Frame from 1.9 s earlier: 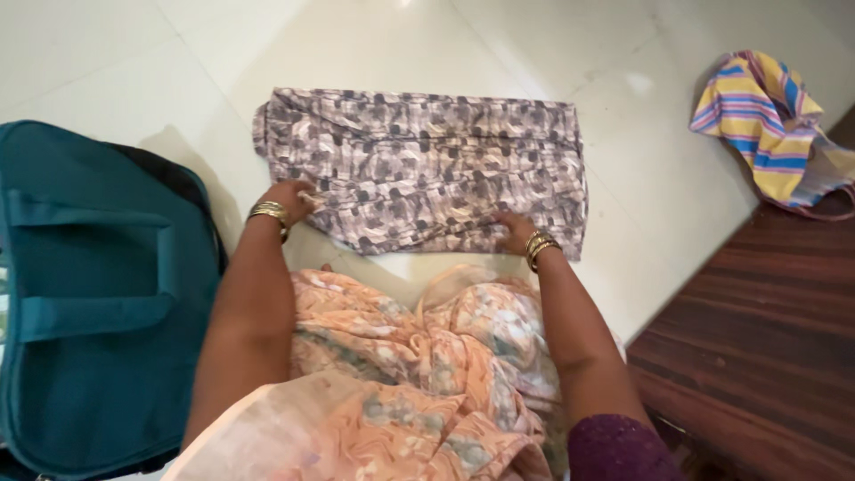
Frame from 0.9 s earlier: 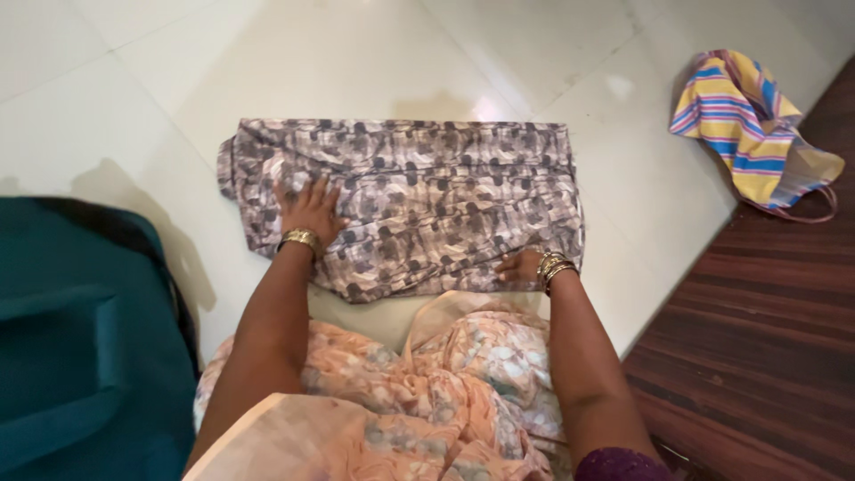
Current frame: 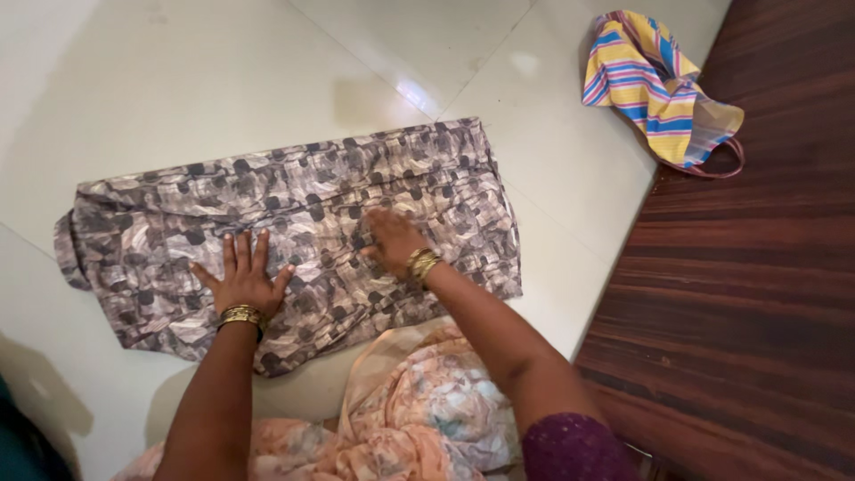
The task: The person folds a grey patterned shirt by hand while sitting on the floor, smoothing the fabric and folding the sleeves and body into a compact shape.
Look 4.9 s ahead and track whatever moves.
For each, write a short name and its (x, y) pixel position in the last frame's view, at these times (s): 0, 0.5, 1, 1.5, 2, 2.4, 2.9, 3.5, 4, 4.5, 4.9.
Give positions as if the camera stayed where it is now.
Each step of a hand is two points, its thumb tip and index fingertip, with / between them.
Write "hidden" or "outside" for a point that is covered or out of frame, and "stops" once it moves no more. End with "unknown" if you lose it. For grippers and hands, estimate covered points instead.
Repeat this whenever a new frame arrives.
grey patterned shirt: (297, 243) (289, 241) (296, 236) (314, 243) (326, 237) (336, 238) (318, 231) (311, 230) (315, 226) (313, 231) (306, 235)
left hand: (290, 266)/(263, 232) (285, 269)/(258, 235) (283, 264)/(254, 228) (277, 266)/(249, 230) (276, 259)/(247, 223) (142, 263)/(127, 243) (87, 233)/(75, 234) (79, 221)/(88, 194) (85, 214)/(80, 178) (99, 282)/(89, 271) (117, 303)/(78, 256)
right hand: (359, 248)/(361, 211) (503, 170)/(512, 165) (380, 207)/(371, 180) (367, 199)/(364, 200) (313, 252)/(308, 218) stops

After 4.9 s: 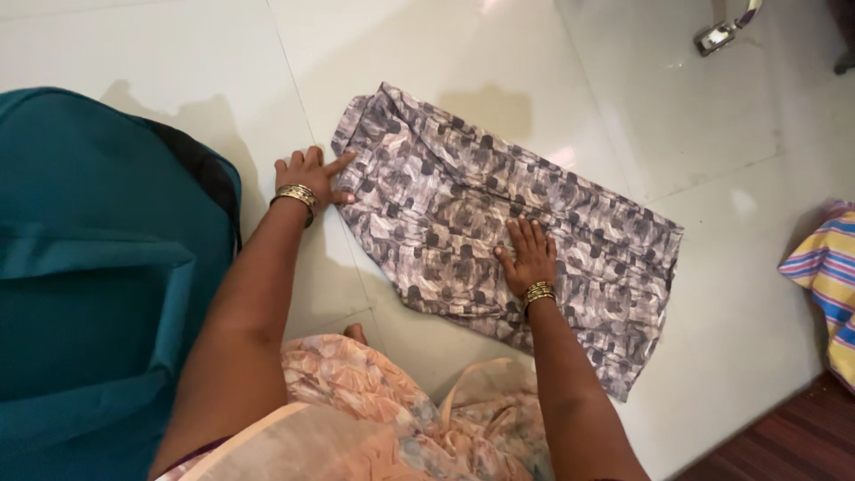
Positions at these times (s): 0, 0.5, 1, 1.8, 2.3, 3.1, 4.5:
grey patterned shirt: (505, 237) (497, 232) (493, 233) (482, 220) (479, 221) (488, 227) (486, 247)
left hand: (352, 201)/(353, 154) (419, 201)/(419, 161) (458, 223)/(458, 190) (488, 238)/(488, 205) (488, 240)/(488, 206) (476, 303)/(485, 265) (387, 327)/(421, 297)
right hand: (499, 250)/(511, 222) (498, 250)/(509, 222) (494, 252)/(507, 222) (579, 259)/(592, 237) (564, 300)/(590, 276) (583, 346)/(588, 315) (616, 383)/(624, 387)

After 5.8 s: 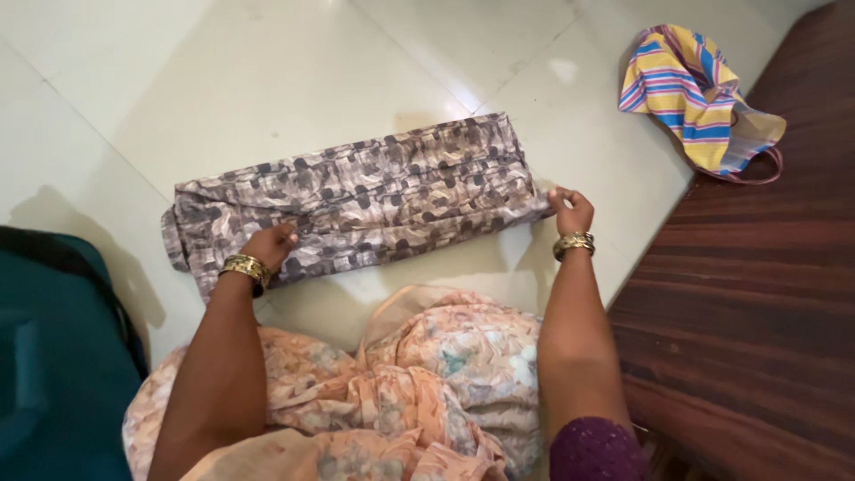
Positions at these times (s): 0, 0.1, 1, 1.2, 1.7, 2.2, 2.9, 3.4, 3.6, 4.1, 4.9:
grey patterned shirt: (355, 202) (354, 199) (335, 203) (338, 200) (343, 194) (341, 193) (336, 190) (333, 189) (332, 191) (334, 190) (347, 226)
left hand: (296, 237)/(293, 226) (291, 232)/(289, 224) (281, 243)/(264, 232) (276, 225)/(267, 221) (270, 213)/(262, 213) (266, 215)/(253, 219) (252, 226)/(226, 231) (327, 219)/(315, 188) (329, 221)/(315, 185) (331, 225)/(319, 186) (335, 262)/(327, 223)
right hand: (550, 189)/(555, 190) (546, 176)/(550, 183) (506, 186)/(513, 182) (510, 165)/(522, 167) (501, 156)/(516, 154) (493, 150)/(511, 154) (486, 147)/(505, 153) (487, 145)/(507, 149) (495, 148)/(512, 154) (341, 216)/(331, 198) (464, 231)/(474, 203)

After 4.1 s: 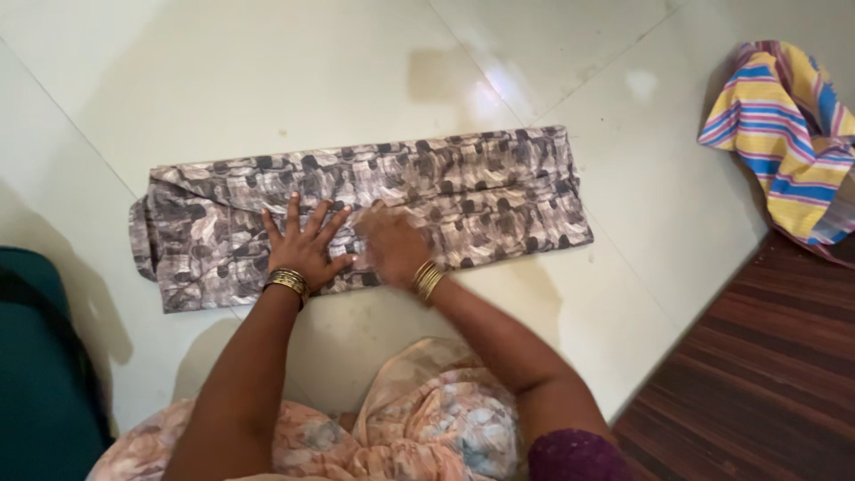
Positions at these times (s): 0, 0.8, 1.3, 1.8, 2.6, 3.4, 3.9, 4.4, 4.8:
grey patterned shirt: (363, 215) (372, 253) (384, 280) (385, 278) (381, 284) (355, 255) (373, 240) (367, 246) (367, 249)
left hand: (356, 257)/(346, 209) (357, 301)/(352, 252) (233, 238)/(225, 246) (256, 250)/(228, 256) (245, 212)/(256, 210) (252, 169)/(252, 160) (318, 231)/(310, 198) (292, 175)/(284, 166) (300, 154)/(290, 145)
right hand: (368, 247)/(358, 223) (502, 270)/(516, 237) (572, 254)/(575, 247) (517, 267)/(520, 252) (495, 274)/(508, 255) (518, 136)/(541, 99) (548, 229)/(554, 210) (562, 226)/(577, 224) (569, 224)/(578, 225)

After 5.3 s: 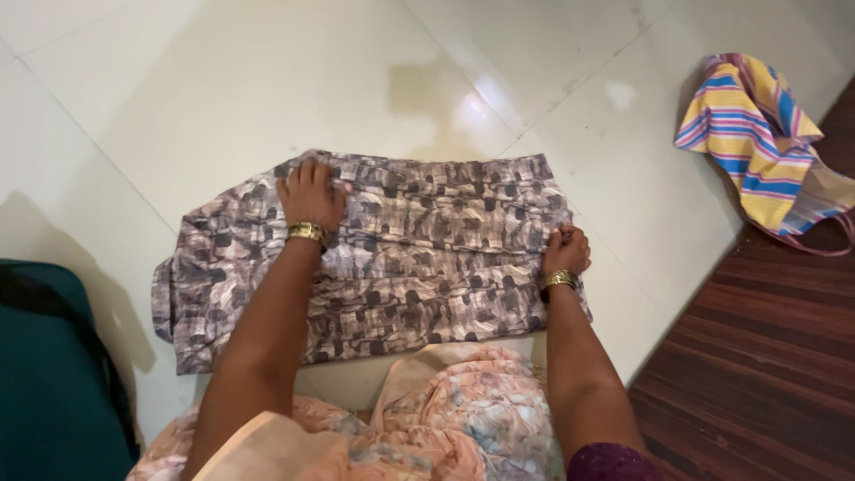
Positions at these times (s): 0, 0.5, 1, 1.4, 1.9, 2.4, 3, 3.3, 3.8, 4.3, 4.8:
grey patterned shirt: (367, 261) (379, 260) (377, 258) (376, 263) (384, 263) (392, 254) (393, 248) (385, 249) (391, 242) (391, 244) (380, 236)
left hand: (341, 190)/(329, 171) (373, 214)/(344, 171) (372, 217)/(343, 174) (372, 219)/(343, 176) (375, 219)/(346, 173) (226, 222)/(190, 180) (328, 293)/(332, 243) (332, 280)/(331, 242) (302, 259)/(292, 229) (330, 278)/(321, 228) (347, 262)/(350, 242)
right hand: (555, 232)/(563, 232) (394, 250)/(394, 217) (501, 227)/(521, 200) (445, 209)/(452, 183) (440, 233)/(456, 198) (421, 235)/(436, 197) (348, 286)/(350, 252) (504, 274)/(516, 259) (501, 251)/(534, 234) (502, 260)/(546, 232) (452, 275)/(460, 240)

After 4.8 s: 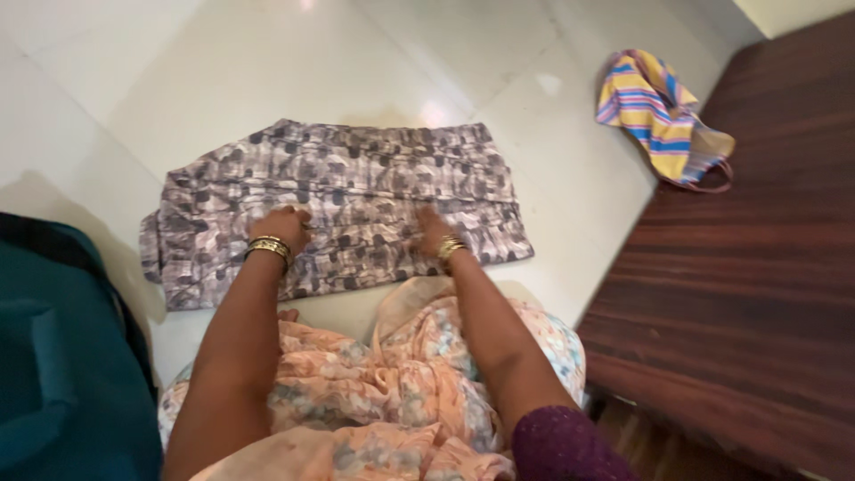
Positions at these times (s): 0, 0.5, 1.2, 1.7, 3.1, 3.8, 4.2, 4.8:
left hand: (306, 235)/(308, 217) (306, 255)/(310, 227) (292, 251)/(282, 243) (288, 237)/(281, 229) (342, 248)/(325, 206) (288, 204)/(265, 184) (338, 215)/(307, 185) (336, 214)/(303, 183)
right hand: (409, 244)/(414, 212) (522, 256)/(538, 243) (508, 220)/(511, 212) (503, 216)/(509, 217) (373, 204)/(371, 193) (348, 228)/(350, 196) (347, 223)/(350, 192) (477, 184)/(492, 168)

